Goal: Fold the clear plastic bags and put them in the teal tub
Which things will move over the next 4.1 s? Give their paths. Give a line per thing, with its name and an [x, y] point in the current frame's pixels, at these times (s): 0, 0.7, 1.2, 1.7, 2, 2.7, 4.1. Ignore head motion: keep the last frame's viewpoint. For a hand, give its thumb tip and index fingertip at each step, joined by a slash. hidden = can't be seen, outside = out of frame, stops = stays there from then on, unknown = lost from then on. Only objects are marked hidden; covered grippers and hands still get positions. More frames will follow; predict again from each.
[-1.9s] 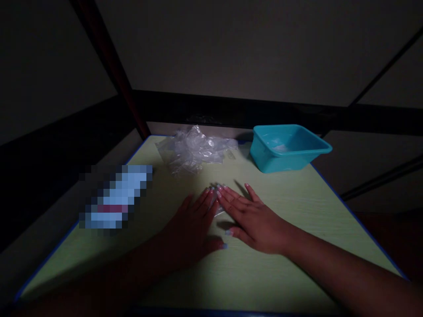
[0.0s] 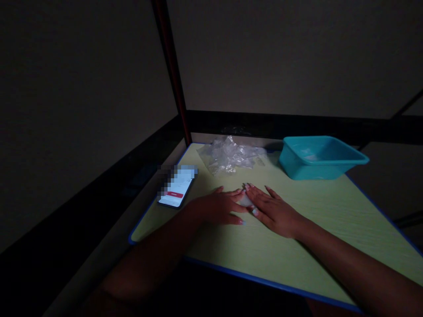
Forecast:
left hand: [242, 226]/[249, 212] [241, 225]/[251, 211] [240, 224]/[250, 211] [259, 228]/[264, 198] [258, 215]/[261, 192] [251, 206]/[256, 191] [252, 207]/[254, 191]
right hand: [252, 211]/[244, 189] [255, 227]/[250, 196] [260, 230]/[252, 200] [258, 237]/[250, 205] [256, 240]/[249, 206] [256, 241]/[246, 210] [254, 198]/[255, 198]

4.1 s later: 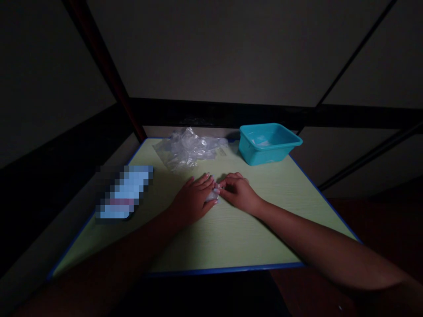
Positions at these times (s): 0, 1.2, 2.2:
small folded clear plastic bag: [213, 193] [214, 185] [268, 123]
left hand: [215, 199]/[217, 183] [216, 183]/[212, 182] [211, 180]/[208, 183]
right hand: [216, 191]/[218, 190] [219, 184]/[225, 186] [268, 116]/[275, 122]

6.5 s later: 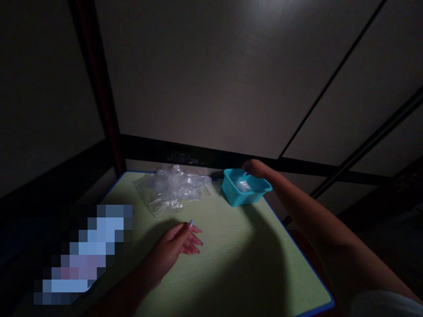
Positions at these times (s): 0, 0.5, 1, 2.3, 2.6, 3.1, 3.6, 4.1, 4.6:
clear plastic bag: hidden [164, 189] [159, 190] [194, 244] [196, 250] [201, 245] [199, 230] [196, 235] [202, 228]
left hand: [197, 222]/[199, 233] [176, 206]/[183, 212] [167, 203]/[179, 213] [197, 229]/[190, 241] [196, 226]/[187, 232] [200, 236]/[191, 246] [184, 212]/[188, 220] [171, 204]/[177, 211] [183, 218]/[181, 205]
right hand: [240, 170]/[240, 170] [179, 194]/[175, 181] [162, 198]/[159, 203] [215, 241]/[206, 240] [209, 238]/[209, 239] [215, 236]/[212, 238] [220, 222]/[220, 221] [214, 237]/[208, 219] [224, 214]/[224, 206]

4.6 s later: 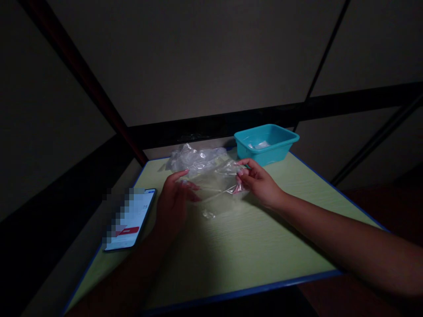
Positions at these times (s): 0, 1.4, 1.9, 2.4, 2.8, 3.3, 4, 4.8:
clear plastic bag: [213, 189] [213, 247] [217, 236] [219, 252] [218, 251] [220, 236] [215, 229] [213, 221]
left hand: [190, 182]/[188, 173] [205, 201]/[204, 193] [202, 195]/[197, 201] [215, 212]/[210, 211] [211, 208]/[201, 205] [195, 185]/[189, 177] [207, 209]/[199, 185] [196, 205]/[180, 186]
right hand: [235, 173]/[237, 167] [236, 272]/[205, 237] [234, 235]/[217, 191] [237, 253]/[213, 195] [239, 252]/[214, 197] [235, 223]/[222, 179] [232, 239]/[216, 193] [225, 233]/[216, 194]

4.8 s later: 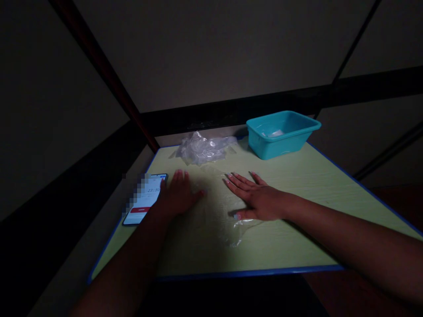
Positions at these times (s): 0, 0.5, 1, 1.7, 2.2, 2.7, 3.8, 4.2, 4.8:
clear plastic bag: [220, 207] [218, 207] [221, 208] [228, 207] [228, 208] [227, 207] [229, 207] [225, 207] [225, 201]
left hand: [205, 191]/[189, 173] [207, 183]/[200, 180] [206, 180]/[198, 182] [248, 219]/[240, 179] [224, 194]/[214, 174] [237, 199]/[238, 175] [228, 216]/[219, 177] [215, 190]/[218, 176] [213, 188]/[216, 174]

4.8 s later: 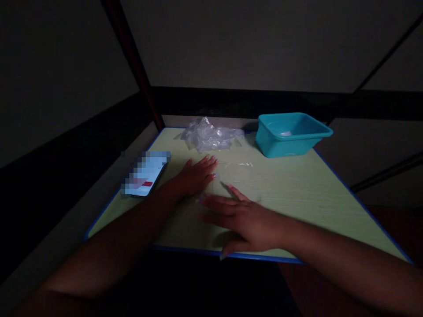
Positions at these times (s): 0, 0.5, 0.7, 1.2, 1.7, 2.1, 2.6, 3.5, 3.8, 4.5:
left hand: [213, 176]/[218, 163] [215, 171]/[217, 159] [217, 172]/[219, 162] [220, 176]/[227, 170] [217, 159]/[221, 166] [218, 161]/[220, 168] [221, 219]/[227, 172] [219, 214]/[220, 167] [212, 215]/[217, 172] [200, 153]/[200, 148]
right hand: [222, 249]/[204, 217] [228, 232]/[219, 222] [226, 226]/[214, 211] [226, 207]/[211, 184] [228, 217]/[210, 192] [229, 223]/[209, 210] [225, 210]/[225, 172] [237, 203]/[233, 162] [243, 208]/[234, 165] [229, 218]/[216, 207]

